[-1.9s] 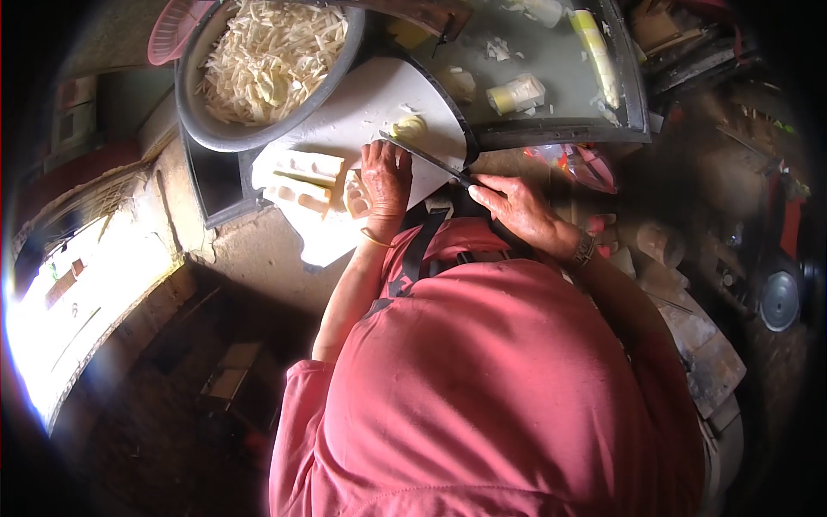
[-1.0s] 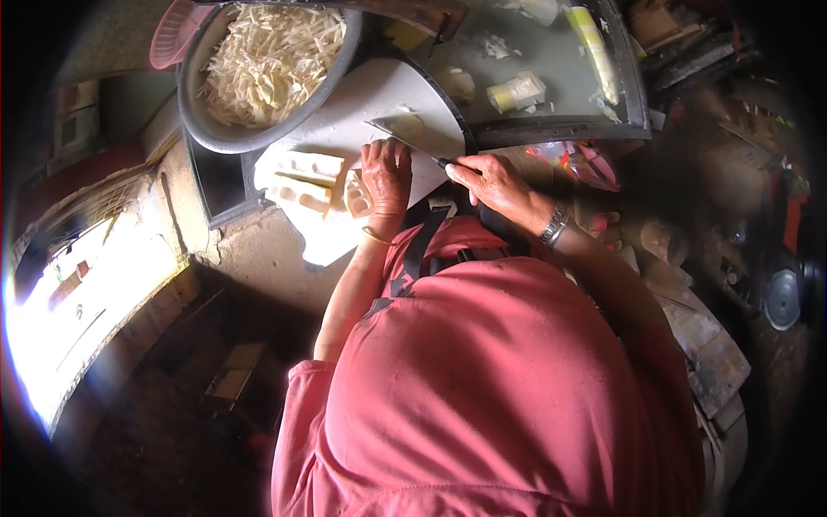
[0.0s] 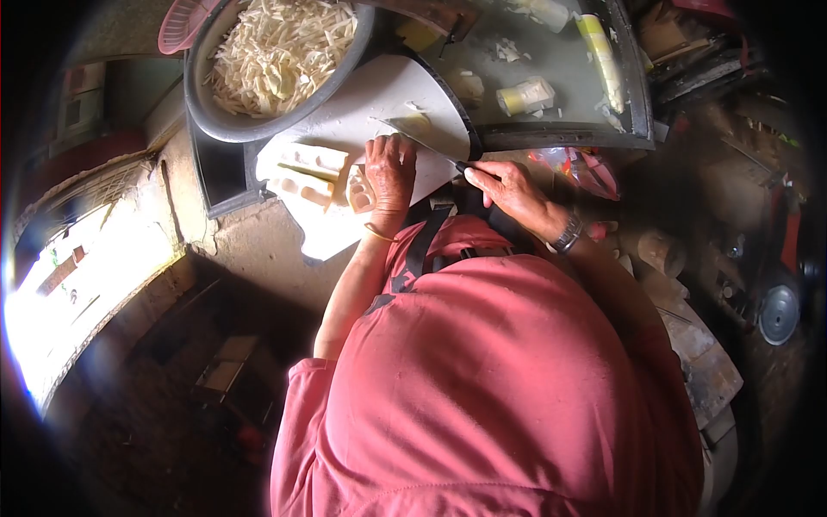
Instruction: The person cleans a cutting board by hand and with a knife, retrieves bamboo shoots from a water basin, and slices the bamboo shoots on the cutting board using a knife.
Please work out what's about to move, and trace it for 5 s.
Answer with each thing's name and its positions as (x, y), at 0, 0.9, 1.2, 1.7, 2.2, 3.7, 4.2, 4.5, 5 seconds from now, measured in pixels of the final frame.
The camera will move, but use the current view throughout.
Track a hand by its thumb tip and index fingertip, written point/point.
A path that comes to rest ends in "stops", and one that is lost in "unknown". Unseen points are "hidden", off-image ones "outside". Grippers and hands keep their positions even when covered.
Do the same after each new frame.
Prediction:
cleaver with black handle: (426, 145) (436, 155) (430, 149) (410, 135) (416, 150) (427, 154) (427, 158) (427, 147) (436, 160)
small pale bamboo shoot piece: (395, 140) (394, 144) (394, 145) (394, 143) (392, 144) (392, 150) (392, 148) (397, 151) (396, 158)
left hand: (409, 148)/(402, 142) (401, 151)/(399, 145) (403, 152)/(399, 145) (402, 149)/(400, 144) (400, 155)/(395, 150) (391, 156)/(387, 156) (392, 152)/(388, 150) (390, 153)/(390, 153) (393, 171)/(387, 163)
right hand: (469, 173)/(472, 185) (479, 181)/(483, 192) (473, 173)/(475, 185) (443, 157)/(448, 174) (456, 173)/(463, 184) (472, 179)/(473, 186) (475, 181)/(481, 194) (476, 177)/(482, 188) (481, 186)/(488, 197)

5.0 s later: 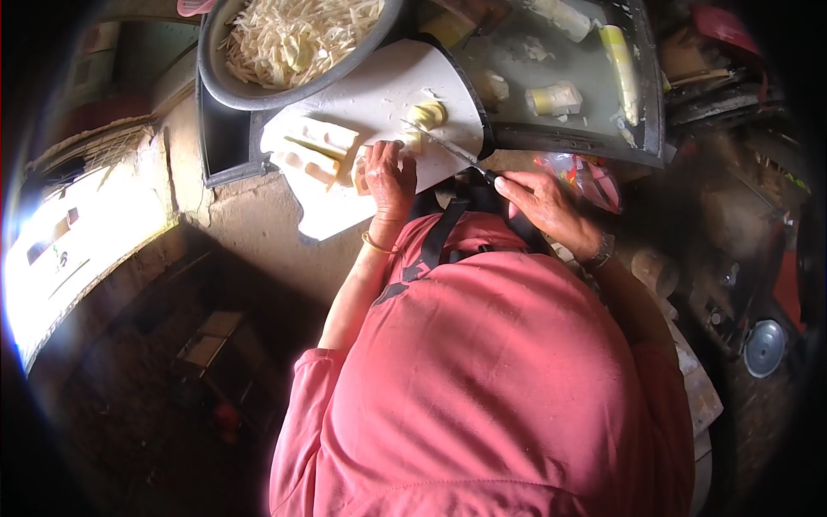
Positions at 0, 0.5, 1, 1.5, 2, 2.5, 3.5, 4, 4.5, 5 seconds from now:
cleaver with black handle: (456, 150) (454, 156) (448, 161) (444, 159) (431, 136) (472, 109) (333, 31) (333, 34) (428, 90) (445, 144)
small pale bamboo shoot piece: (411, 143) (409, 147) (408, 153) (406, 153) (408, 143) (411, 121) (285, 40) hidden hidden hidden
left hand: (405, 157)/(401, 148) (421, 154)/(409, 151) (415, 150)/(409, 147) (416, 153)/(412, 146) (415, 150)/(410, 147) (399, 149)/(396, 137) (308, 42)/(267, 21) (339, 27)/(293, 10) (251, 68)/(246, 70) (375, 195)/(346, 175)
right hand: (500, 183)/(504, 196) (501, 186)/(498, 190) (497, 196)/(501, 178) (493, 192)/(497, 173) (474, 162)/(473, 168) (518, 138)/(515, 164) (399, 55)/(404, 97) (364, 57)/(365, 31) (478, 122)/(474, 121) (500, 177)/(497, 176)

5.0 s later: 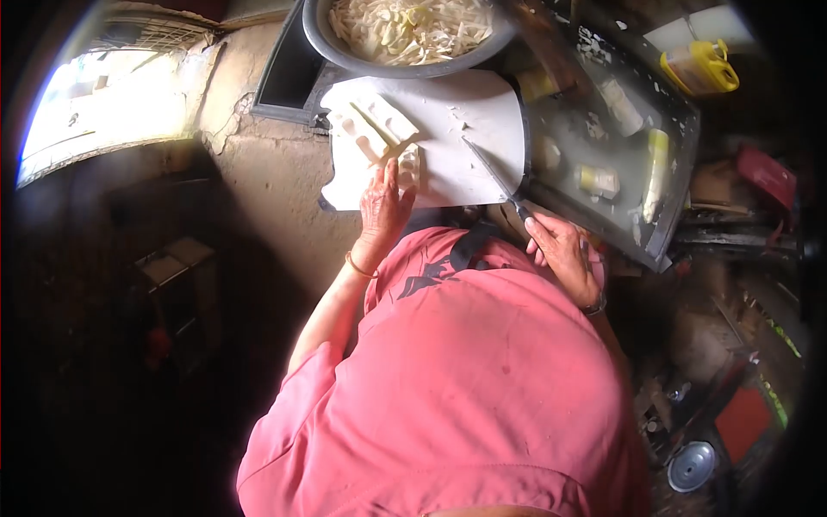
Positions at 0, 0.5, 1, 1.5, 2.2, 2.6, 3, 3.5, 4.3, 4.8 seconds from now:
cleaver with black handle: (495, 174) (503, 183) (511, 190) (514, 186) (521, 190) (509, 179) (492, 170) (493, 164) (482, 153) (480, 165)
short tapered bamboo shoot half: (410, 168) (416, 163) (460, 141) (456, 160) (459, 156) (458, 155) (456, 152) (460, 148) (457, 149) (453, 151)
left hand: (412, 191)/(395, 162) (415, 176)/(405, 167) (444, 160)/(452, 147) (450, 175)/(438, 154) (453, 164)/(442, 141) (458, 163)/(453, 136) (456, 163)/(451, 151) stops
right hand: (530, 222)/(524, 220) (536, 233)/(532, 223) (544, 235)/(535, 238) (546, 233)/(541, 241) (550, 238)/(544, 250) (540, 225)/(533, 231) (526, 216)/(528, 202) (530, 206)/(529, 207) (513, 193)/(507, 193) (509, 209)/(510, 209)

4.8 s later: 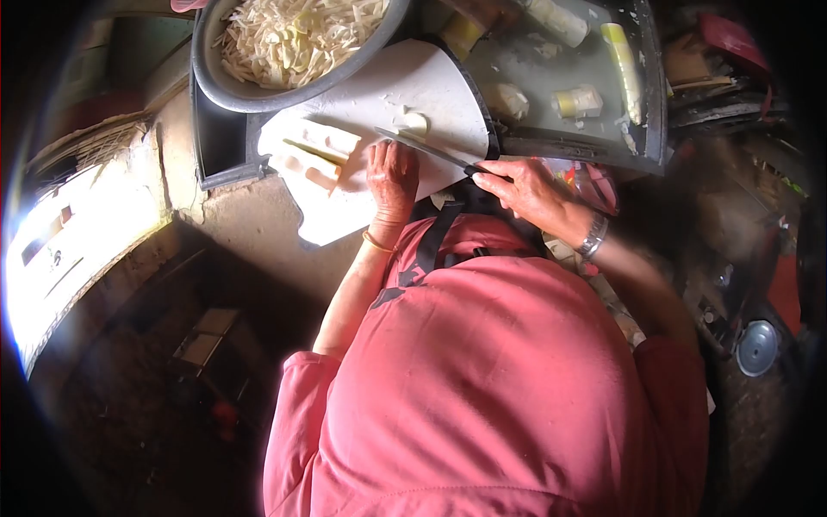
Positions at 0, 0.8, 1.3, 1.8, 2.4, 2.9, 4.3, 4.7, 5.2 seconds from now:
cleaver with black handle: (433, 151) (441, 167) (439, 158) (439, 157) (424, 139) (435, 162) (433, 159) (427, 158) (441, 167)
right hand: (481, 186)/(485, 182) (496, 202)/(492, 182) (491, 190)/(494, 189) (489, 189)/(485, 188) (467, 168)/(467, 179) (480, 191)/(482, 181) (476, 188)/(481, 194) (474, 188)/(477, 195) (488, 199)/(489, 193)

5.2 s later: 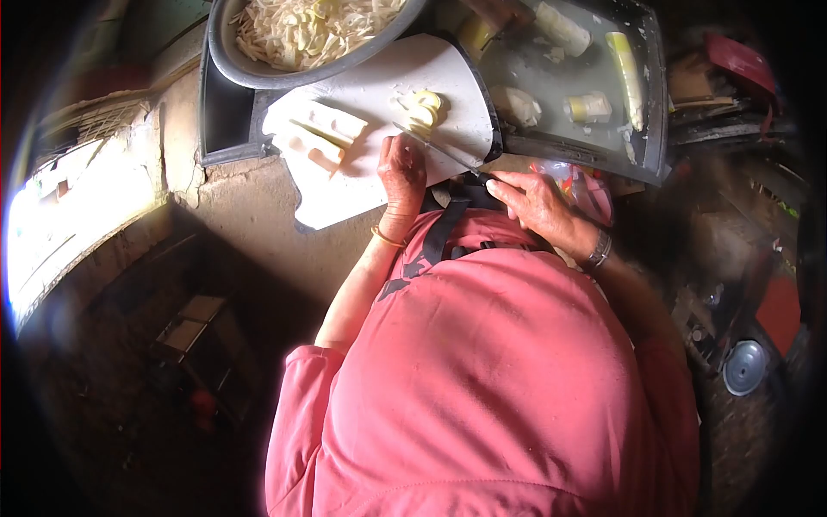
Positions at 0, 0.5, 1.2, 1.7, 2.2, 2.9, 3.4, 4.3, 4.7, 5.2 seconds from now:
cleaver with black handle: (448, 154) (435, 137) (422, 136) (450, 156) (447, 155) (446, 154) (432, 138) (443, 155) (451, 148) (449, 151)
right hand: (494, 187)/(494, 184) (479, 170)/(477, 183) (460, 166)/(462, 177) (491, 188)/(486, 195) (491, 189)/(493, 180) (489, 190)/(491, 188) (472, 165)/(475, 184) (483, 186)/(483, 184) (498, 184)/(498, 200) (496, 185)/(496, 200)

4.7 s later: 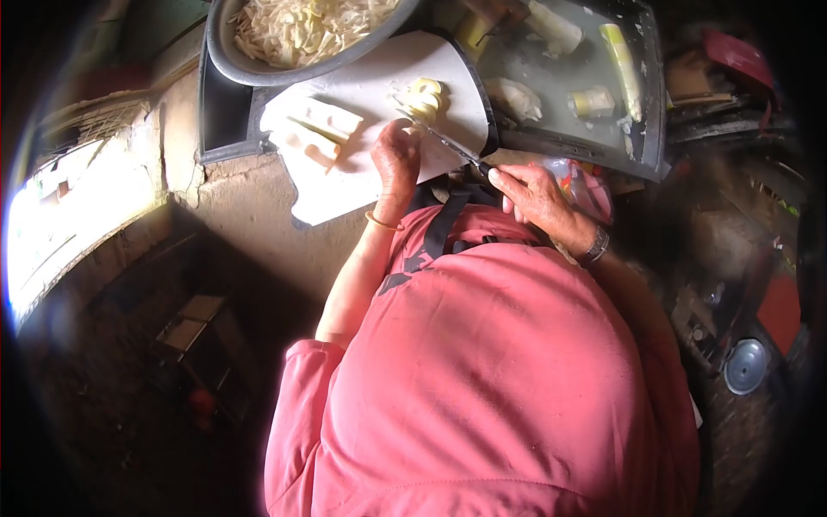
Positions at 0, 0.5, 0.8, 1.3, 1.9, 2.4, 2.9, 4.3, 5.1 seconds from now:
cleaver with black handle: (447, 140) (445, 143) (442, 141) (445, 122) (458, 100) (433, 118) outside (466, 108) (464, 106)
short tapered bamboo shoot half: (410, 128) (408, 128) (408, 128) (414, 125) (415, 94) (392, 89) hidden hidden hidden
left hand: (414, 135)/(408, 130) (413, 137)/(409, 134) (414, 133)/(409, 136) (412, 142)/(404, 132) (433, 112)/(403, 94) (411, 102)/(387, 82) (392, 65)/(375, 43) (387, 98)/(388, 90) (279, 142)/(284, 125)
right hand: (494, 175)/(495, 192) (492, 175)/(493, 191) (488, 167)/(493, 189) (502, 158)/(500, 180) (498, 123)/(483, 144) (477, 134)/(463, 161) (477, 31)/(457, 55) (507, 137)/(486, 151) (508, 139)/(488, 153)

